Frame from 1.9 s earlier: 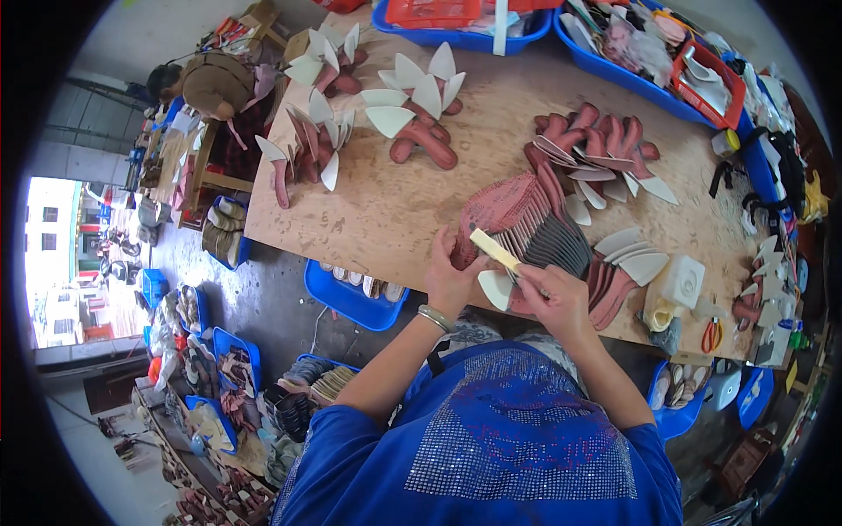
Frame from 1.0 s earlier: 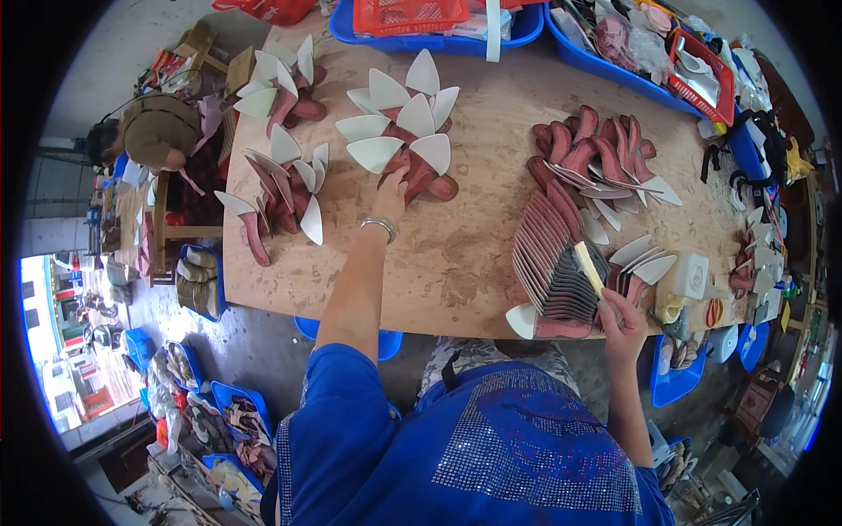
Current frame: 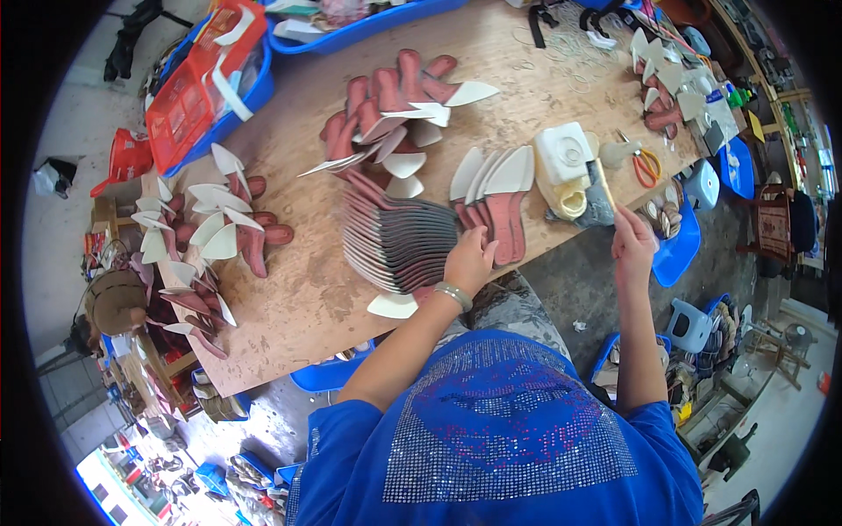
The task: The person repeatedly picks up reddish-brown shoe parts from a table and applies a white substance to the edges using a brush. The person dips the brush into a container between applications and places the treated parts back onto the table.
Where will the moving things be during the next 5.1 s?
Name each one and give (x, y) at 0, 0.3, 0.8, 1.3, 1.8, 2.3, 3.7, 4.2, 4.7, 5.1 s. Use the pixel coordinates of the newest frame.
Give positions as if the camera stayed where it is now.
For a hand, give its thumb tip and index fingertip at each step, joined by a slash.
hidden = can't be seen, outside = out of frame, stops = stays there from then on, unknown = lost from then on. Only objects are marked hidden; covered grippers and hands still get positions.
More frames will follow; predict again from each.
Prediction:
cream-handled glue brush: (604, 184) (622, 200) (638, 219) (629, 236) (624, 229) (598, 222) (557, 202) (467, 238) (499, 204) (591, 209)
reddish-brown insole with white toe: (391, 99) (391, 99) (391, 99) (382, 109) (383, 97) (458, 97) (520, 245) (476, 265) (455, 272) (479, 227)
left hand: (497, 248)/(486, 234) (510, 207)/(493, 183) (369, 71)/(373, 70) (373, 96)/(392, 94) (350, 68)/(358, 60) (460, 127)/(467, 129) (527, 272)/(535, 267) (480, 289)/(497, 284) (450, 286)/(476, 277) (468, 270)/(446, 242)
right hand: (620, 214)/(616, 205) (636, 226)/(633, 218) (649, 249)/(648, 239) (638, 264)/(637, 255) (631, 261)/(631, 251) (612, 246)/(614, 239) (578, 229)/(578, 219) (512, 246)/(507, 236) (525, 232)/(524, 221) (608, 226)/(609, 221)

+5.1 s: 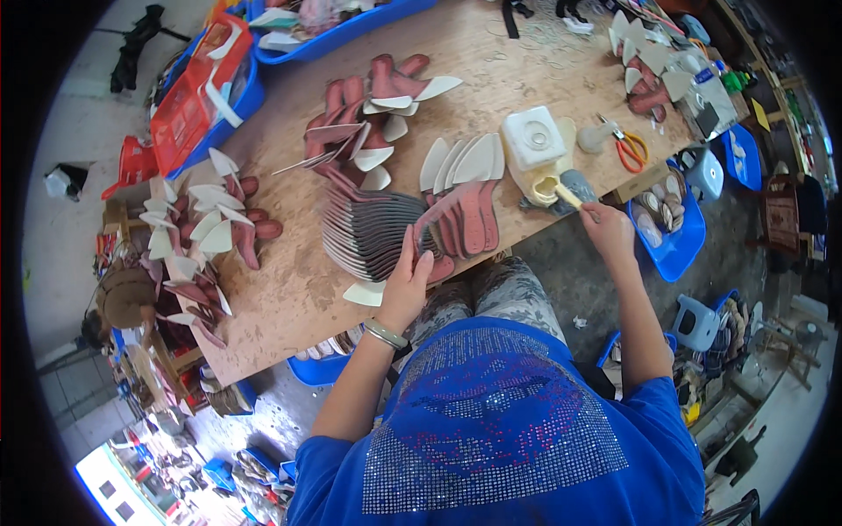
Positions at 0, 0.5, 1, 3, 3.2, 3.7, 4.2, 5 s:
cream-handled glue brush: (566, 195) (556, 189) (518, 222) (371, 213) (325, 243) (362, 241) (373, 241) (397, 235)
reddish-brown insole with white toe: (441, 213) (459, 221) (452, 213) (357, 265) (342, 270) (279, 273) (256, 242) (240, 246)
left hand: (428, 255)/(412, 229) (457, 264)/(425, 236) (450, 251)/(419, 226) (363, 299)/(329, 289) (350, 303)/(315, 295) (301, 301)/(283, 295) (263, 246)/(262, 243) (258, 214)/(254, 215)
right hand: (584, 211)/(587, 207) (569, 203)/(571, 202) (550, 250)/(550, 237) (402, 234)/(397, 225) (365, 255)/(361, 250) (383, 246)/(385, 237) (395, 251)/(397, 242) (424, 255)/(425, 243)

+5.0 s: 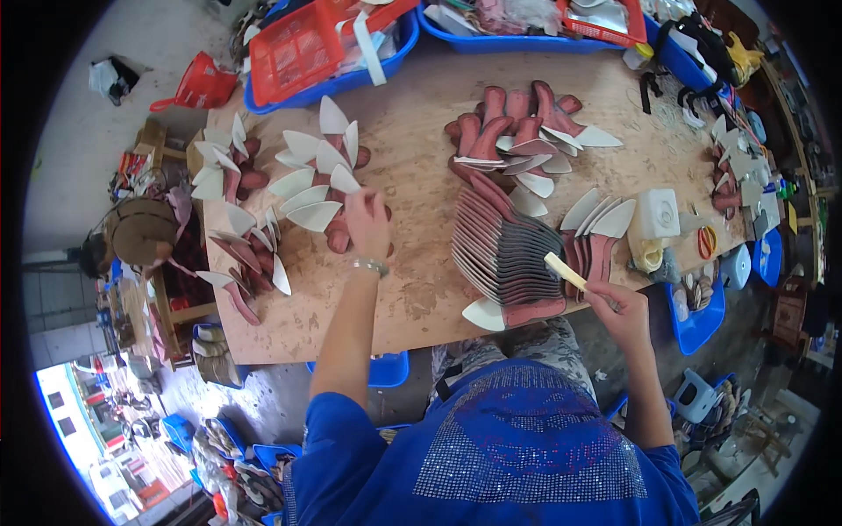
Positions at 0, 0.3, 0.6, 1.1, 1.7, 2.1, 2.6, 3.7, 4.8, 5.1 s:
cream-handled glue brush: (566, 271) (608, 277) (640, 293) (650, 288) (678, 281) (659, 269) (654, 259) (666, 220) (664, 275) (694, 250)
reddish-brown insole with white toe: (468, 142) (468, 142) (473, 151) (454, 150) (422, 114) (589, 271) (617, 291) (630, 296) (598, 279) (610, 287)
left hand: (378, 193)/(370, 192) (479, 117)/(491, 114) (475, 137)/(488, 141) (456, 132)/(463, 133) (399, 121)/(401, 108) (582, 308)/(587, 286) (614, 310)/(615, 302) (627, 317)/(628, 306) (576, 316)/(570, 275) (579, 318)/(582, 278)
right hand: (591, 298)/(591, 286) (627, 310)/(629, 298) (651, 325)/(654, 315) (661, 322)/(664, 310) (686, 317)/(687, 308) (666, 286)/(667, 282) (662, 272)/(662, 272) (671, 248)/(672, 241) (677, 303)/(681, 295) (702, 277)/(705, 270)

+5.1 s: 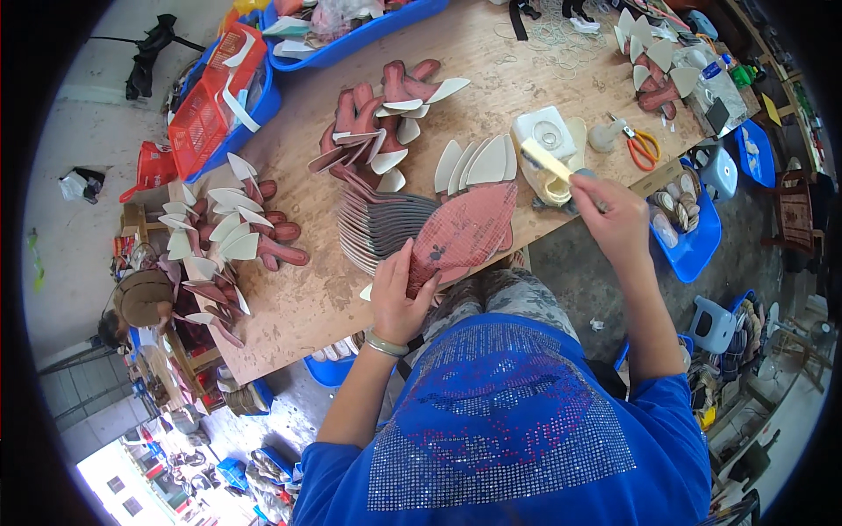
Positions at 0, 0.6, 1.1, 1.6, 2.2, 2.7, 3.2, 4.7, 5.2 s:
cream-handled glue brush: (547, 160) (513, 177) (490, 177) (435, 179) (342, 307) (357, 254) (389, 247) (574, 195) (567, 193)
reddish-brown insole with white toe: (457, 237) (442, 229) (432, 238) (384, 245) (310, 279) (276, 261) stops
reddish-brown insole with white toe: (364, 122) (364, 122) (364, 122) (364, 122) (364, 122) (364, 122) (364, 122) (366, 128) (479, 228)
left hand: (435, 277)/(409, 239) (421, 273)/(397, 245) (419, 281)/(388, 253) (399, 287)/(359, 263) (344, 306)/(316, 300) (282, 276)/(277, 264) (283, 261)/(277, 246) (373, 128)/(386, 124) (481, 253)/(490, 229)
right hand: (575, 190)/(576, 179) (540, 212)/(538, 202) (526, 213)/(525, 202) (477, 209)/(469, 195) (376, 304)/(363, 300) (386, 272)/(378, 259) (415, 274)/(410, 258) (589, 214)/(590, 211) (581, 209)/(582, 207)

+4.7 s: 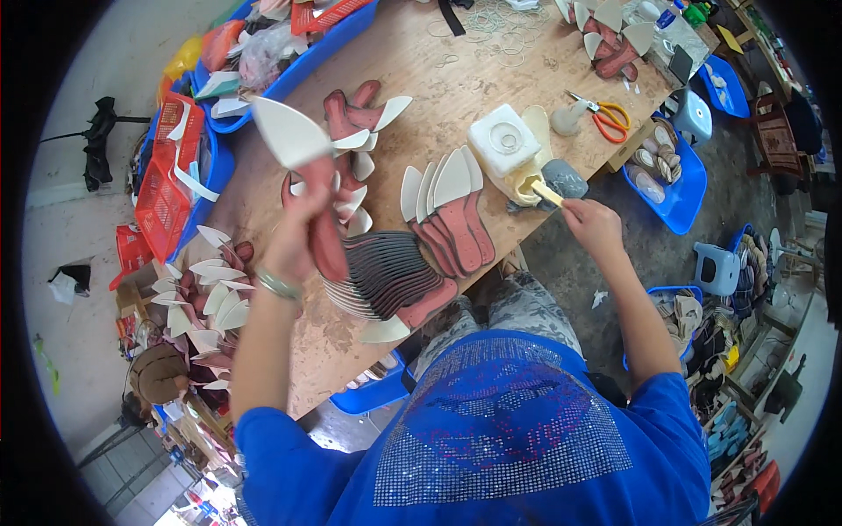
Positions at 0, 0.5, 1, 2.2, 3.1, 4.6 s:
cream-handled glue brush: (547, 193) (540, 190) (484, 199) (477, 276) (488, 208) (427, 321)
reddish-brown insole with white toe: (316, 184) (455, 253) (468, 261) (415, 257) (431, 268) (385, 285)
left hand: (319, 192)/(333, 178) (462, 285)/(467, 255) (477, 289)/(486, 275) (423, 298)/(381, 274) (428, 315)/(398, 295) (405, 324)/(361, 306)
right hand: (566, 210)/(568, 206) (558, 204)/(559, 202) (521, 222)/(517, 213) (524, 293)/(518, 285) (515, 234)/(515, 226) (480, 312)/(468, 308)

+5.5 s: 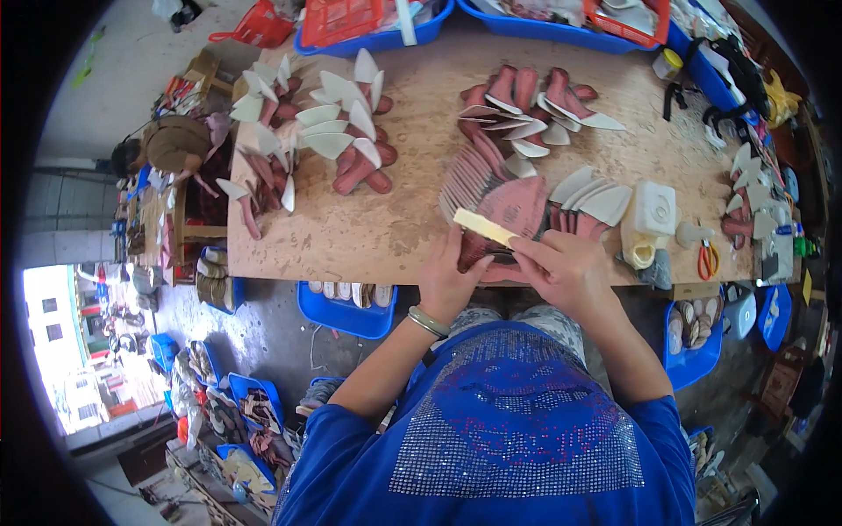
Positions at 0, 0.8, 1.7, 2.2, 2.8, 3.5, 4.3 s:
cream-handled glue brush: (487, 229) (522, 222) (582, 252) (599, 254) (619, 256) (683, 285) (687, 272)
reddish-brown insole with white toe: (504, 218) (347, 180) (345, 180) (345, 170) (345, 162) stops
reddish-brown insole with white toe: (478, 103) (478, 103) (478, 103) (478, 103) (478, 103) (478, 103) (485, 84)
left hand: (487, 257)/(457, 214) (360, 189)/(363, 190) (365, 188)/(353, 188) (375, 186)/(355, 181) (370, 179)/(348, 176) (546, 136)/(547, 121) (514, 49)/(522, 44)
right hand: (529, 256)/(523, 245) (543, 251)/(545, 239) (597, 288)/(601, 275) unknown

